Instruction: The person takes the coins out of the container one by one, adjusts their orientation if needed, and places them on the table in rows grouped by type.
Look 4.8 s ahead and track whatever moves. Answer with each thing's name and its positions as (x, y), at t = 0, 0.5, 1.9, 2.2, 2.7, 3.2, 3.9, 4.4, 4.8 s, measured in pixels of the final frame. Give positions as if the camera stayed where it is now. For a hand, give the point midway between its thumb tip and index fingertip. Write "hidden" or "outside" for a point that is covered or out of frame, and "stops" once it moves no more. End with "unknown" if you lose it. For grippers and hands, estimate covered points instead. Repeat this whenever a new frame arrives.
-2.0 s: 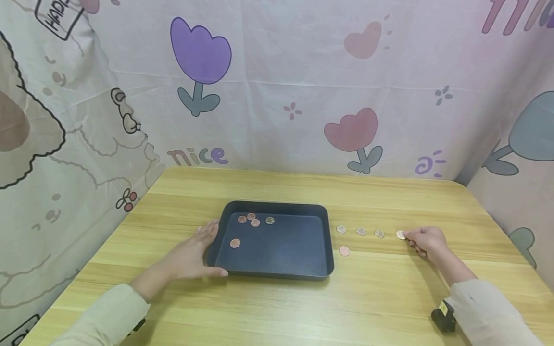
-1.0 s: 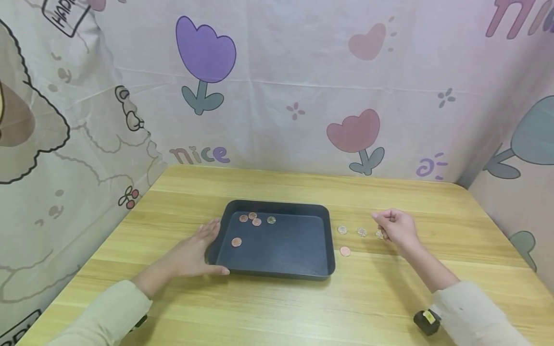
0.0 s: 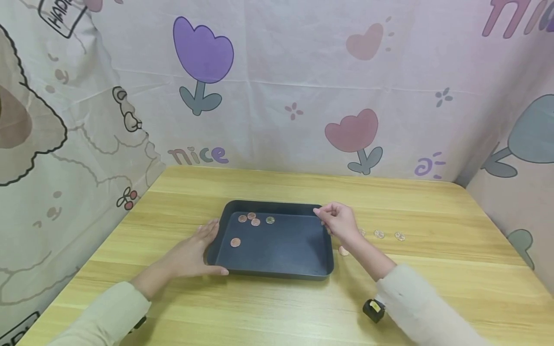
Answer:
copper coin: (255, 222) (255, 222) (255, 222) (255, 225) (260, 234) (270, 239) (302, 232) (342, 233) (360, 247)
right hand: (312, 215) (282, 209) (247, 222) (249, 227) (256, 234) (267, 240) (301, 235) (341, 237) (359, 251)

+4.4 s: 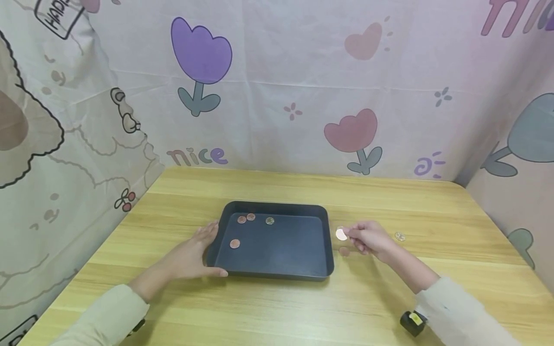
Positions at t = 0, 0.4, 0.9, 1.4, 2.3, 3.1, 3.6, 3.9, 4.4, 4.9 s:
copper coin: (342, 234) (360, 248) (364, 253) stops
right hand: (340, 238) (359, 252) (365, 257) (364, 251) (287, 227) (230, 230) (226, 242) (227, 244) (229, 247) (236, 250)

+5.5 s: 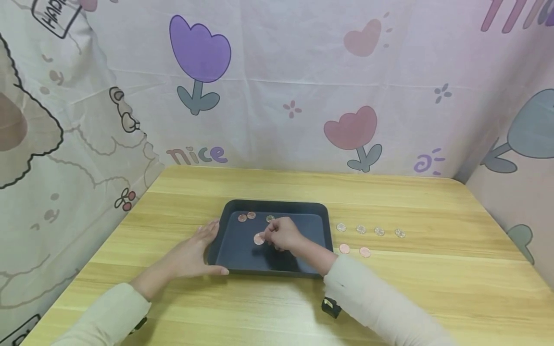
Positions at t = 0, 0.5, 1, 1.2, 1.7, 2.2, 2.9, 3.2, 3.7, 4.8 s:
copper coin: (259, 238) (285, 234) (317, 234) (327, 236) (357, 241) (383, 252) stops
right hand: (257, 239) (283, 236) (316, 237) (328, 240) (358, 245) (385, 258) (383, 250) (364, 234) (318, 219) (263, 213)

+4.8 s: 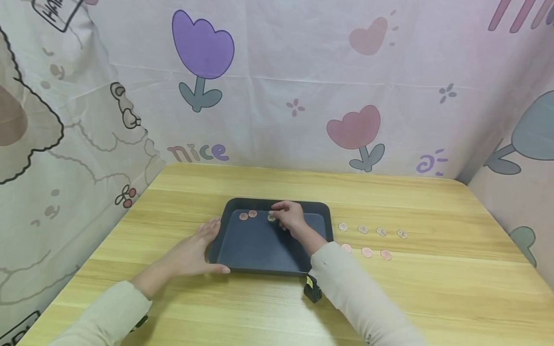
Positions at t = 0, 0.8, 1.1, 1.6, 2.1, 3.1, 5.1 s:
silver coin: (271, 217) (271, 218) (272, 220) (277, 222) (295, 225) (357, 225) (422, 236)
right hand: (264, 212) (264, 218) (266, 222) (273, 223) (292, 228) (358, 230) (426, 241)

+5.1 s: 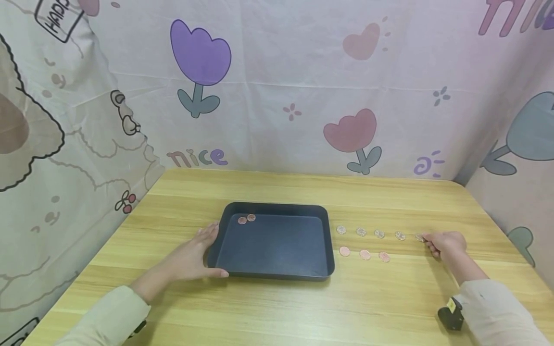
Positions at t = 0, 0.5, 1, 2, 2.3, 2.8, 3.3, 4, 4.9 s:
copper coin: (251, 217) (251, 217) (251, 217) (251, 217) (251, 217) (251, 218) (253, 221) (259, 221) (289, 231)
right hand: (424, 242) (405, 218) (357, 199) (268, 189) (249, 199) (243, 219) (246, 226) (255, 220) (286, 231)

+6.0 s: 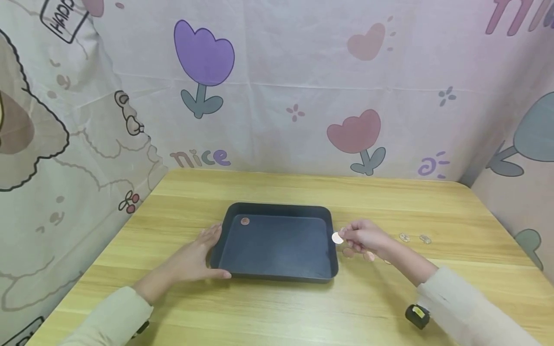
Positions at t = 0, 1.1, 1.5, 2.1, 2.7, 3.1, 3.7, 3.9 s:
copper coin: (338, 237) (408, 251) (412, 260) stops
right hand: (338, 241) (406, 256) (412, 264) (414, 262) (375, 234) (340, 225) (291, 218) (275, 216)

